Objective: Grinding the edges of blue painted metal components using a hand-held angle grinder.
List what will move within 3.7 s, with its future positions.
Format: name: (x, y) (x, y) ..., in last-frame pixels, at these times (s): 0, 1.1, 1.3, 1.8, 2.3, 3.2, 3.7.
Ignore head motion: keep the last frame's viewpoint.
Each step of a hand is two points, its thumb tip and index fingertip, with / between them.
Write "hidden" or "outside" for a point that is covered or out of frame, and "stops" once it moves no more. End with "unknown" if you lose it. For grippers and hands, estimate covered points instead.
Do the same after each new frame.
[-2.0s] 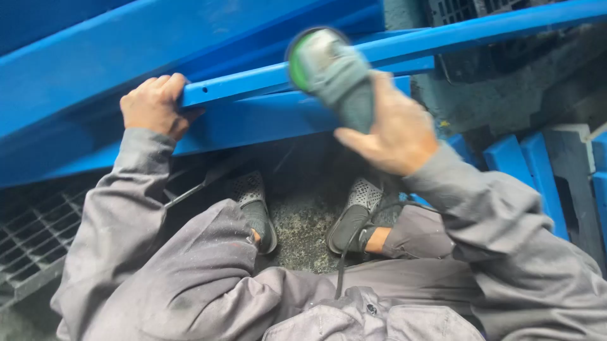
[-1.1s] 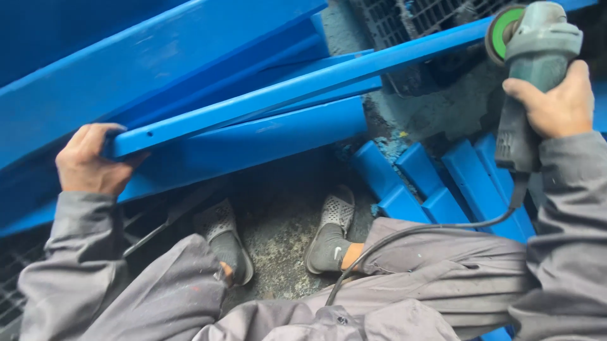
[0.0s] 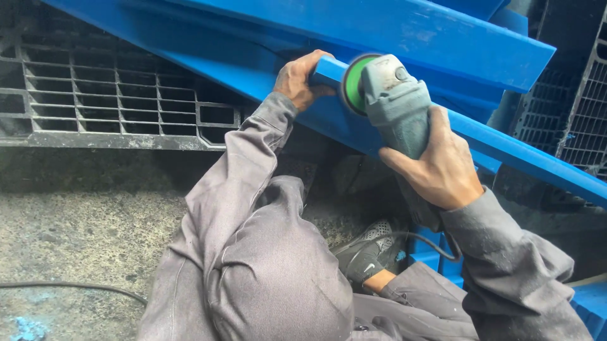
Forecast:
angle grinder with green disc: (400, 128) (464, 156) (384, 110) (526, 203) outside outside outside
long blue painted bar: (493, 142) (509, 142) (484, 127) (486, 126) (569, 155) (504, 226) (506, 335)
left hand: (334, 89)/(333, 61) (340, 87)/(339, 58) (332, 78)/(331, 57) (330, 77)/(332, 49) (443, 124)/(462, 88) (447, 189)/(501, 169) (533, 248)/(520, 233)
right hand: (381, 155)/(421, 109) (437, 179)/(487, 147) (370, 148)/(414, 94) (497, 212)/(546, 197) outside outside outside

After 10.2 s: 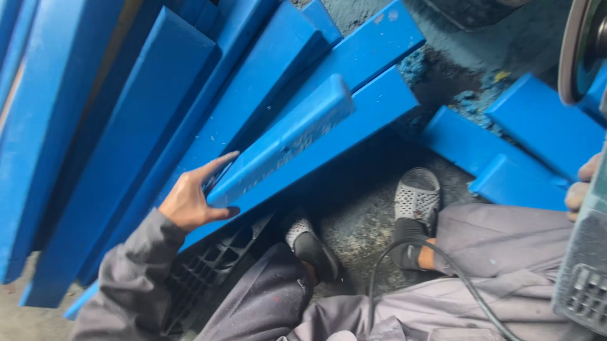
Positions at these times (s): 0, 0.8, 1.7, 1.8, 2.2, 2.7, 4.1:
angle grinder with green disc: hidden outside outside outside (557, 94) (319, 122) outside
long blue painted bar: (266, 159) (260, 175) (275, 155) (264, 147) (259, 154) (267, 153) (283, 117)
left hand: (235, 216)/(236, 154) (265, 194)/(241, 142) (224, 230)/(195, 233) (234, 208)/(205, 211) (256, 181)/(233, 174) (257, 177)/(236, 174) (253, 174)/(234, 172)

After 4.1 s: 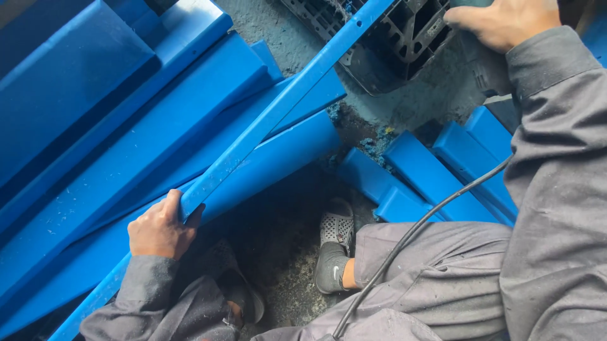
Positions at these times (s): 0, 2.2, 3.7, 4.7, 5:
angle grinder with green disc: (486, 52) (356, 129) (216, 219) (345, 94) (226, 198)
long blue painted bar: (242, 150) hidden (248, 135) (275, 95) (235, 133)
right hand: (447, 26)/(475, 7) (350, 156)/(367, 111) (233, 246)/(217, 193) (334, 118)/(356, 62) (236, 224)/(223, 169)

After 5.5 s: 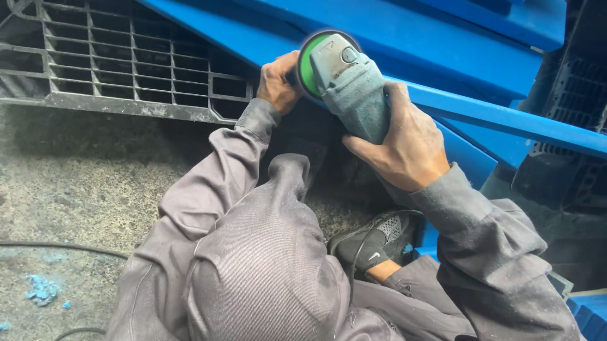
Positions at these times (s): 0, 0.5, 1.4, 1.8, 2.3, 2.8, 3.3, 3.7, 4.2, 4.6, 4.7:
angle grinder with green disc: (362, 109) (383, 124) (489, 203) (518, 235) (496, 236) (514, 234) outside (528, 229) (478, 225) (467, 221) (482, 220)
long blue painted bar: (474, 112) (479, 112) (430, 121) (447, 120) (454, 118) (447, 133) (431, 133) (406, 131) (407, 112) stops
left hand: (316, 82)/(311, 60) (320, 87)/(314, 58) (316, 100)/(313, 81) (310, 92)/(314, 83) (317, 90)/(321, 76) (337, 117)/(336, 90) (371, 130)/(377, 99) (379, 124)/(380, 109) (387, 124)/(385, 102) (384, 125)/(385, 103) (382, 123)/(384, 102)
right hand: (351, 142)/(388, 90) (371, 154)/(414, 107) (457, 223)/(497, 189) (495, 258)/(534, 225) (478, 251)/(517, 217) (487, 257)/(529, 211) (572, 311)/outside (488, 298)/(556, 221) (451, 278)/(516, 202) (443, 271)/(506, 198) (449, 271)/(512, 200)

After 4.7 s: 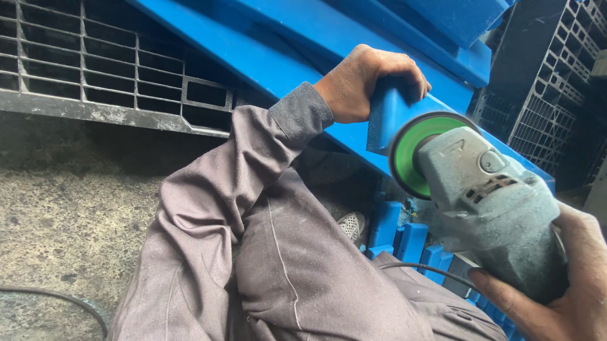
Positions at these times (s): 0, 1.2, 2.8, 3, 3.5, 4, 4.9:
angle grinder with green disc: (503, 223) (496, 327) (476, 304) (487, 292) (443, 293) (414, 288) (458, 234)
long blue painted bar: (432, 110) (565, 139) hidden outside (261, 28) (401, 89) (433, 142)
left hand: (400, 121)/(414, 100) (426, 42)/(441, 40) unknown
right hand: (470, 271)/(531, 204) (531, 313)/(513, 298) (492, 292)/(490, 286) (497, 296)/(471, 278) (450, 295)/(429, 282) (418, 288)/(405, 276) (460, 252)/(454, 220)

